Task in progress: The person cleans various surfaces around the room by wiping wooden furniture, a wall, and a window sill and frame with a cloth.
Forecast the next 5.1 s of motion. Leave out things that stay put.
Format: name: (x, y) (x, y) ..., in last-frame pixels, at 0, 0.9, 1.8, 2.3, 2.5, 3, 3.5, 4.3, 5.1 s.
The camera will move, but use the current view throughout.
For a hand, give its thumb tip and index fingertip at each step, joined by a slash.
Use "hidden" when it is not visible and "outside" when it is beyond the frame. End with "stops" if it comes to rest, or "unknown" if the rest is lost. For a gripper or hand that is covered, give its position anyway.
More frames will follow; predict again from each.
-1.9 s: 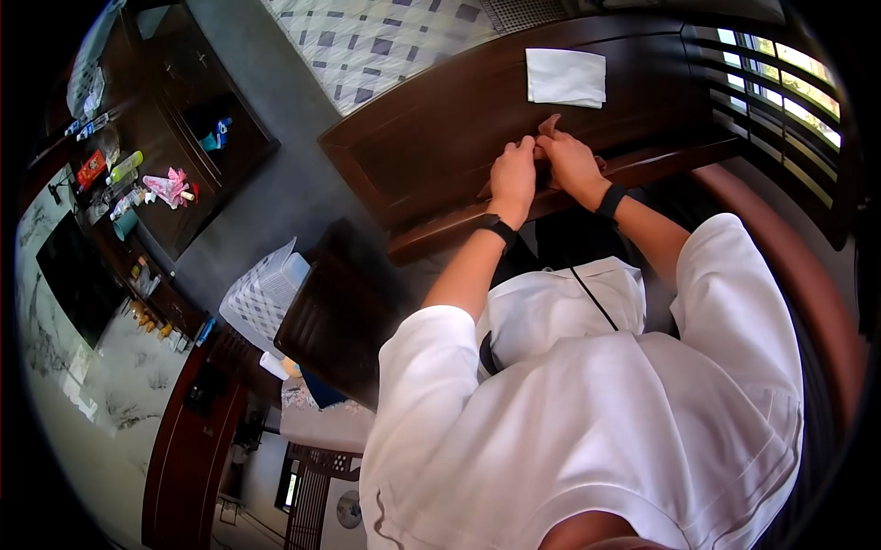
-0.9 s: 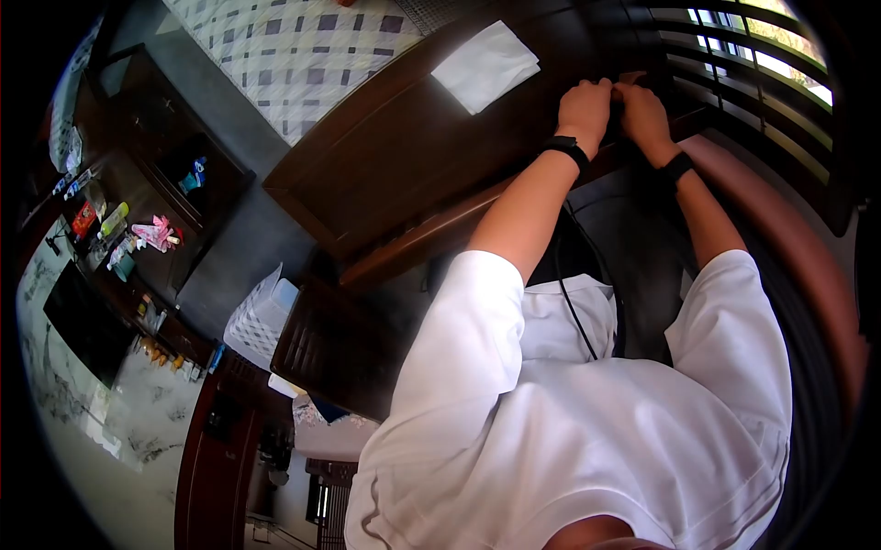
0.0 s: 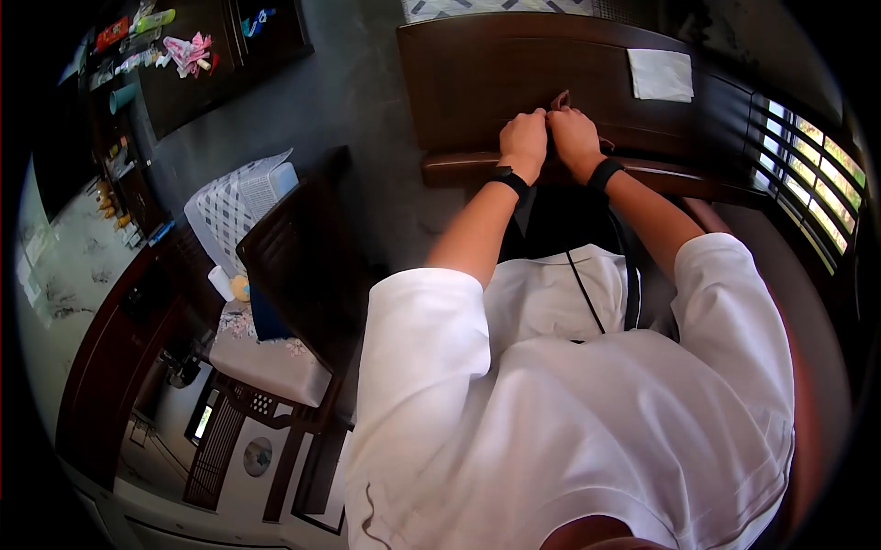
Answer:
brown cleaning cloth: (553, 121) (333, 162) (200, 108) (169, 129) (159, 129) (172, 107) (157, 109) (148, 122) (152, 119)
left hand: (537, 120)/(540, 123) (330, 166)/(326, 158) (200, 120)/(195, 108) (169, 134)/(165, 129) (162, 132)/(158, 129) (172, 114)/(168, 106) (157, 114)/(155, 107) (148, 127)/(146, 119) (153, 124)/(151, 116)
right hand: (553, 126)/(552, 125) (344, 167)/(339, 151) (203, 111)/(203, 102) (174, 129)/(168, 125) (163, 128)/(154, 126) (176, 107)/(170, 103) (161, 107)/(156, 105) (152, 123)/(146, 119) (154, 120)/(150, 115)

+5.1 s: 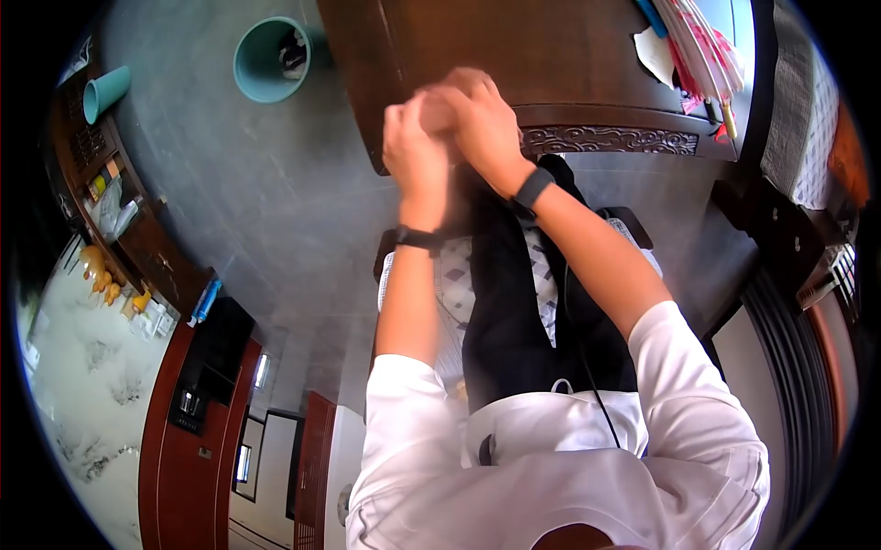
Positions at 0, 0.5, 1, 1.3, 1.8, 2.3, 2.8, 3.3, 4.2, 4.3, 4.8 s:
brown cleaning cloth: (440, 109) (587, 84) (554, 122) (649, 127) (680, 147) (574, 152) (690, 152) (688, 155) (425, 153) (382, 137) (369, 120)
left hand: (430, 124)/(428, 92) (566, 87)/(574, 69) (534, 134)/(541, 108) (632, 126)/(635, 113) (669, 145)/(674, 133) (559, 167)/(562, 140) (676, 156)/(684, 141) (677, 158)/(685, 142) (416, 170)/(411, 140) (372, 155)/(364, 129) (363, 140)/(350, 120)
right hand: (454, 114)/(437, 91) (599, 102)/(586, 63) (565, 131)/(556, 105) (656, 141)/(652, 107) (675, 158)/(679, 134) (587, 159)/(581, 140) (690, 163)/(696, 135) (683, 166)/(691, 141) (451, 159)/(423, 129) (408, 141)/(379, 117) (387, 127)/(361, 111)

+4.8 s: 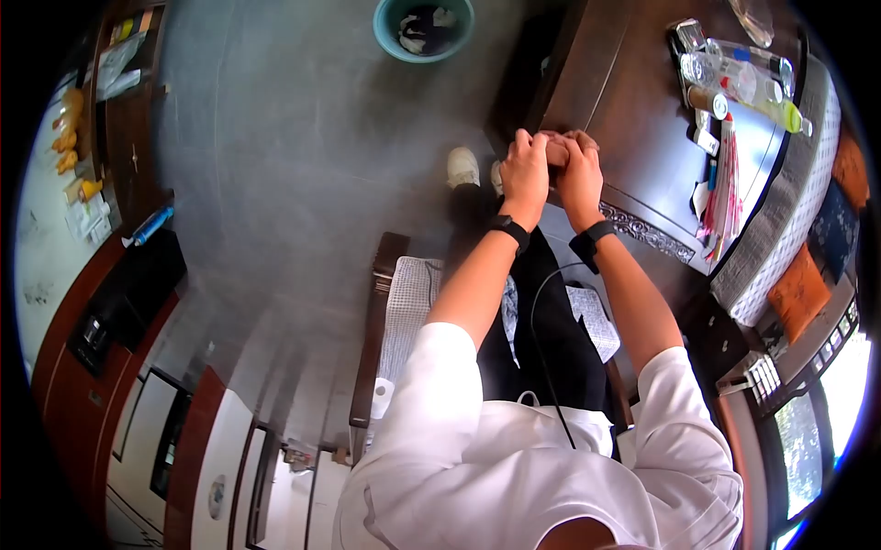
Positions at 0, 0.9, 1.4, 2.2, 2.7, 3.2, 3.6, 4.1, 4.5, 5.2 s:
brown cleaning cloth: (556, 150) (389, 226) (199, 211) (76, 157) (75, 174) (91, 172) (80, 163) (86, 156) (79, 164) (86, 171)
left hand: (537, 159)/(541, 138) (399, 233)/(394, 219) (204, 220)/(200, 211) (77, 162)/(76, 158) (77, 179)/(76, 179) (92, 180)/(91, 177) (82, 168)/(80, 166) (88, 163)/(86, 158) (79, 169)/(77, 166) (87, 175)/(85, 173)
right hand: (564, 163)/(557, 140) (380, 251)/(374, 227) (201, 216)/(194, 202) (77, 153)/(75, 153) (78, 169)/(72, 174) (94, 165)/(90, 171) (82, 157)/(78, 161) (86, 152)/(83, 153) (80, 159)/(77, 160) (87, 166)/(83, 168)

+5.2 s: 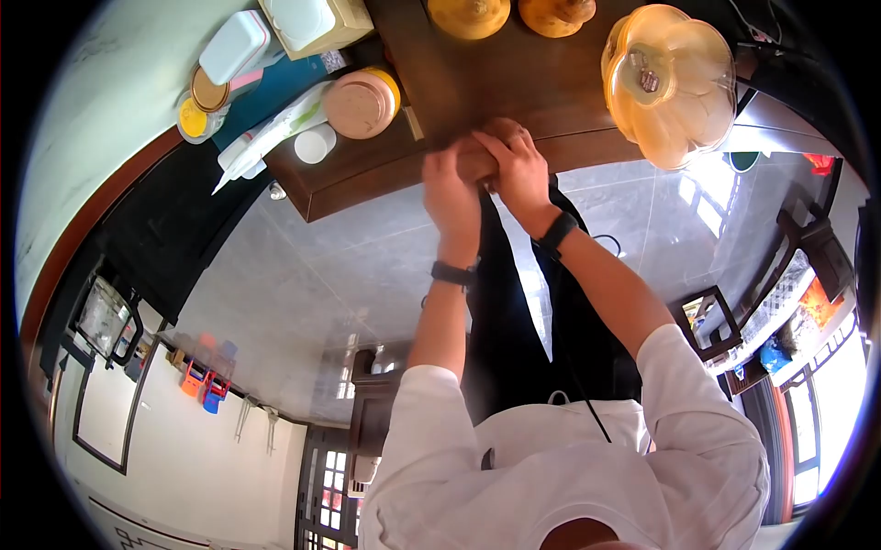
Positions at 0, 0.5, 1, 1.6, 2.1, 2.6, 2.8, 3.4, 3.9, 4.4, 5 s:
brown cleaning cloth: (478, 158) (556, 161) (558, 171) (348, 209) (391, 170) (363, 203) (334, 207) (283, 183) (391, 294) hidden hidden
left hand: (467, 169)/(461, 142) (540, 166)/(542, 147) (539, 180)/(545, 155) (349, 214)/(340, 198) (380, 172)/(378, 158) (356, 210)/(353, 193) (332, 212)/(325, 198) (286, 186)/(278, 176) (387, 295)/(380, 288) unknown
right hand: (497, 170)/(476, 132) (565, 177)/(556, 140) (567, 183)/(561, 149) (365, 211)/(348, 194) (401, 183)/(390, 155) (379, 212)/(361, 186) (348, 216)/(330, 190) (289, 184)/(284, 171) (390, 299)/(385, 288) unknown

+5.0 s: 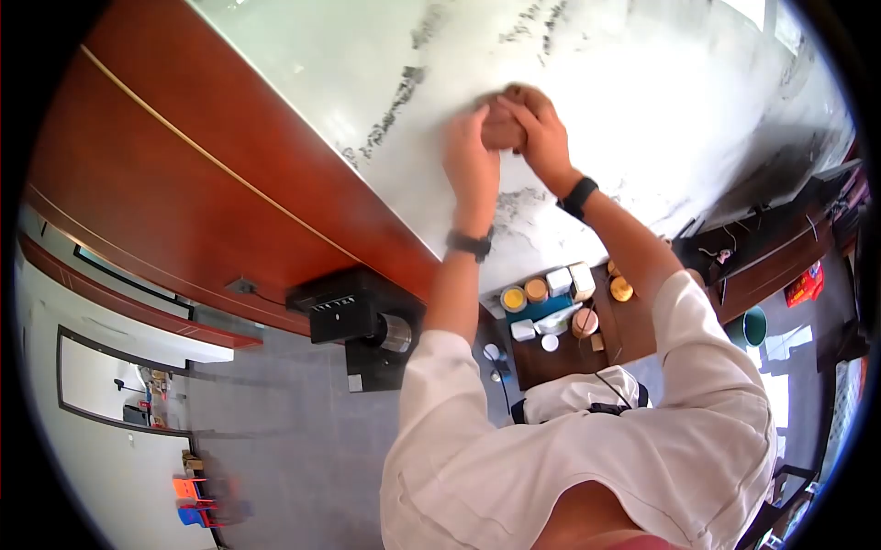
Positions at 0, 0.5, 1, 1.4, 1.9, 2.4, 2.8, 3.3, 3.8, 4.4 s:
brown cleaning cloth: (504, 124) (412, 109) (468, 153) (515, 75) (598, 133) (694, 79) (689, 145) (734, 77) (695, 133) (687, 94)
left hand: (486, 138)/(487, 109) (398, 126)/(393, 99) (455, 161)/(451, 138) (499, 88)/(496, 55) (580, 143)/(584, 117) (676, 79)/(691, 55) (676, 149)/(684, 130) (722, 75)/(732, 60) (682, 137)/(688, 118) (672, 96)/(680, 73)
right hand: (515, 126)/(501, 101) (419, 101)/(414, 81) (485, 157)/(463, 127) (527, 78)/(515, 44) (602, 140)/(599, 108) (689, 81)/(693, 57) (686, 144)/(689, 127) (731, 79)/(733, 61) (694, 130)/(694, 115) (685, 92)/(689, 72)

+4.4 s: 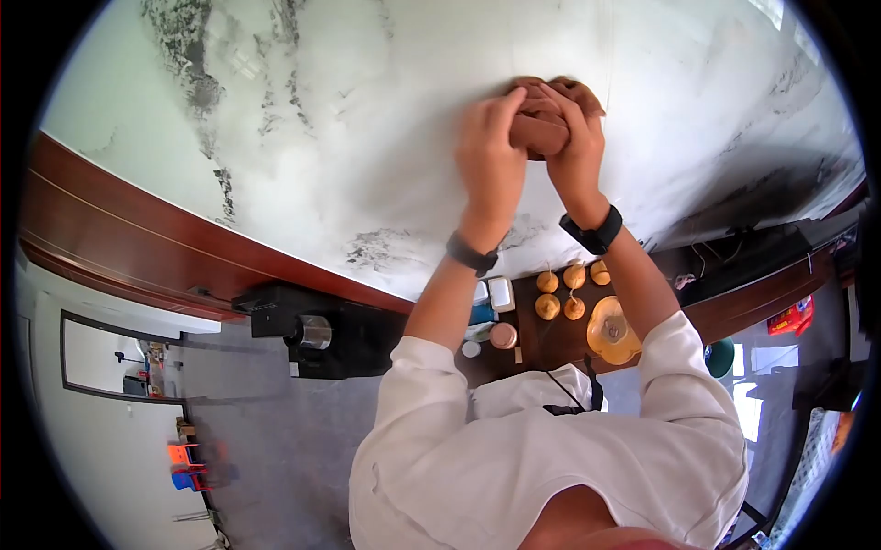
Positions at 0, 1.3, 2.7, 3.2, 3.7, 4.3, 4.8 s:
brown cleaning cloth: (541, 122) (227, 219) (263, 223) (263, 244) (335, 237) (333, 239) (392, 250)
left hand: (514, 129)/(522, 93) (225, 227)/(209, 214) (261, 226)/(245, 213) (265, 245)/(251, 235) (330, 238)/(318, 223) (330, 244)/(319, 228) (382, 254)/(379, 238)
right hand: (546, 116)/(544, 86) (239, 213)/(217, 201) (268, 216)/(249, 204) (267, 241)/(252, 230) (343, 231)/(325, 216) (336, 236)/(325, 222) (394, 245)/(389, 234)

